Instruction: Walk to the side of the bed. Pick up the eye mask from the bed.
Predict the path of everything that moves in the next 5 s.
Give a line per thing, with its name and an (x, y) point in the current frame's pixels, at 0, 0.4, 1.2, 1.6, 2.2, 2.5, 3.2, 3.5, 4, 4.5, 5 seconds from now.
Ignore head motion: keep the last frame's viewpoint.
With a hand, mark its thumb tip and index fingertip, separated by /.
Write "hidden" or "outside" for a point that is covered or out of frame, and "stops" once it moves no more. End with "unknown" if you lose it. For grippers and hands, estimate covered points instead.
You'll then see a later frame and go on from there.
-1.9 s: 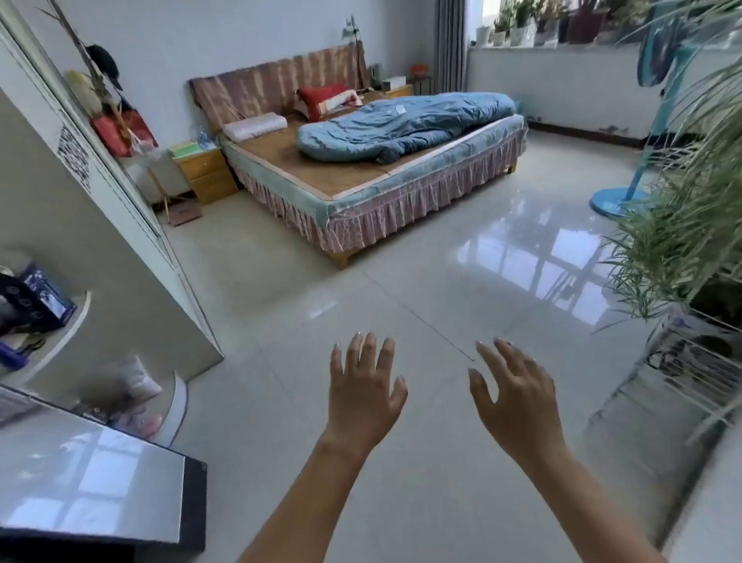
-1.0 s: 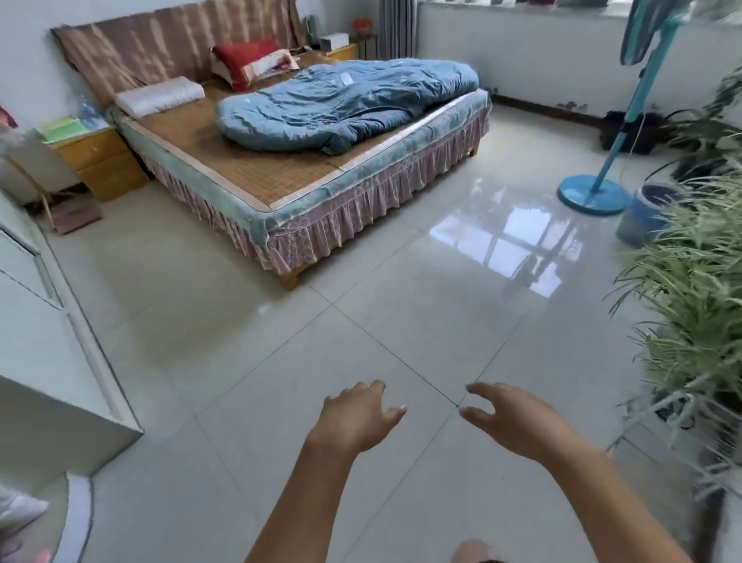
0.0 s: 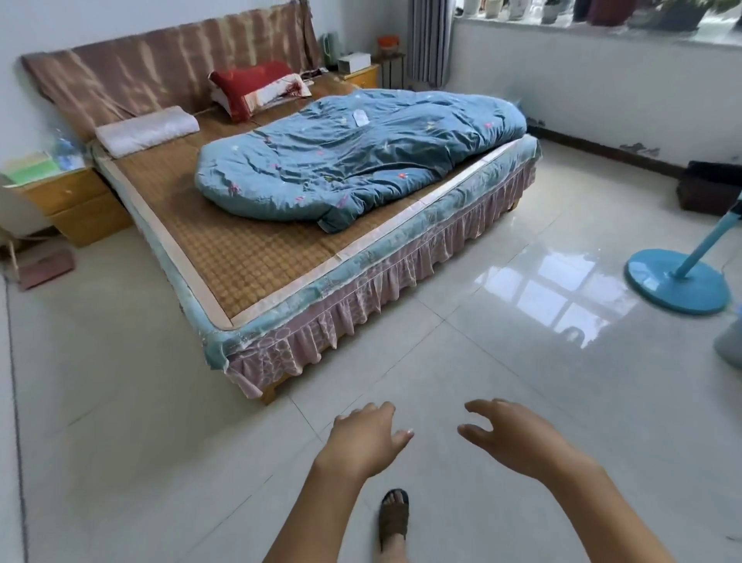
white eye mask: (361, 117) (361, 117) (361, 117) (361, 117) (361, 117) (361, 117) (361, 117) (361, 117) (372, 117) (384, 103) (421, 73)
left hand: (406, 413)/(389, 400) (407, 268)/(396, 269) (449, 146)/(440, 154) (449, 107)/(440, 115) (443, 85)/(435, 94) (422, 87)/(415, 95) (383, 138)/(373, 139) (382, 144)/(372, 144) (380, 144)/(370, 141) (379, 138)/(371, 139) (406, 78)/(405, 78)
right hand: (454, 406)/(458, 384) (442, 261)/(448, 257) (466, 140)/(468, 144) (464, 103)/(465, 107) (459, 78)/(456, 82) (437, 77)/(435, 81) (378, 116)/(371, 116) (369, 126)/(355, 121) (367, 121)/(365, 121) (380, 104)/(384, 99) (417, 78)/(421, 72)

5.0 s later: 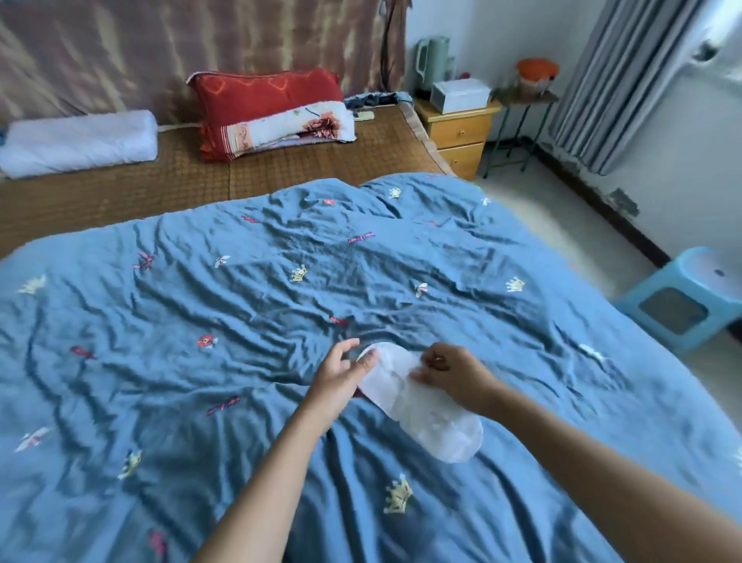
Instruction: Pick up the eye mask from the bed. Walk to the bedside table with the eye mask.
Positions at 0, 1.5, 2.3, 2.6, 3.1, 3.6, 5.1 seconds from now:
white eye mask: (419, 402) outside outside outside (663, 86) (599, 49) (474, 37)
left hand: (378, 359)/(379, 355) outside outside outside (643, 90)/(647, 88) (584, 53)/(587, 51) (466, 45)/(466, 48)
right hand: (416, 376)/(433, 377) outside outside outside (692, 98)/(677, 103) (618, 57)/(608, 63) (482, 39)/(478, 44)

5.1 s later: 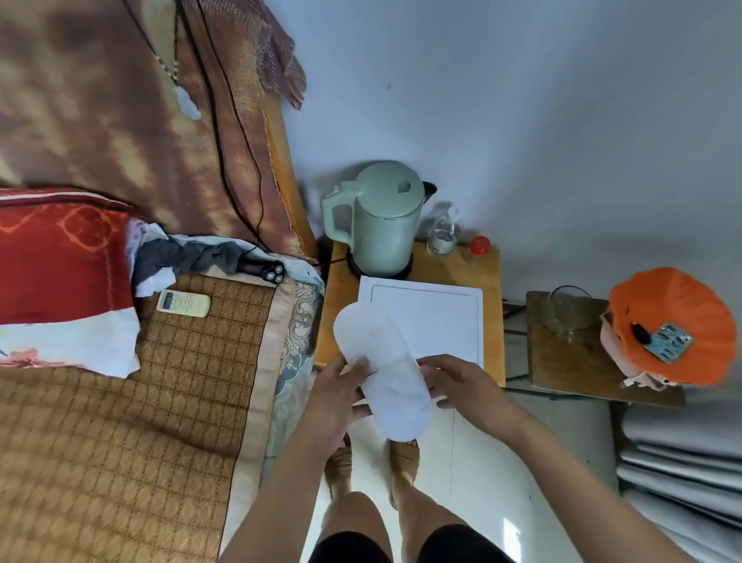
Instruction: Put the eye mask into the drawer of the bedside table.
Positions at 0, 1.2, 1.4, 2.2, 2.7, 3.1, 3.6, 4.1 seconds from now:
white eye mask: (385, 370) (382, 336) (391, 327) (390, 326) (394, 326) (386, 323) (332, 325) (337, 326)
clear plastic storage box drawer: hidden hidden hidden (359, 320) (339, 322) (330, 313) stops
left hand: (367, 359)/(374, 352) (366, 314)/(364, 316) (356, 319)/(347, 315) (370, 328)/(370, 317) (331, 320)/(325, 310) (328, 306)/(319, 292) (325, 317)/(321, 312) (315, 315)/(307, 298)
right hand: (424, 368)/(411, 369) (387, 329)/(392, 321) (395, 321)/(407, 312) (384, 337)/(406, 309) (383, 340)/(409, 316) (387, 325)/(398, 314) (366, 329)/(372, 311) (380, 340)/(390, 316)

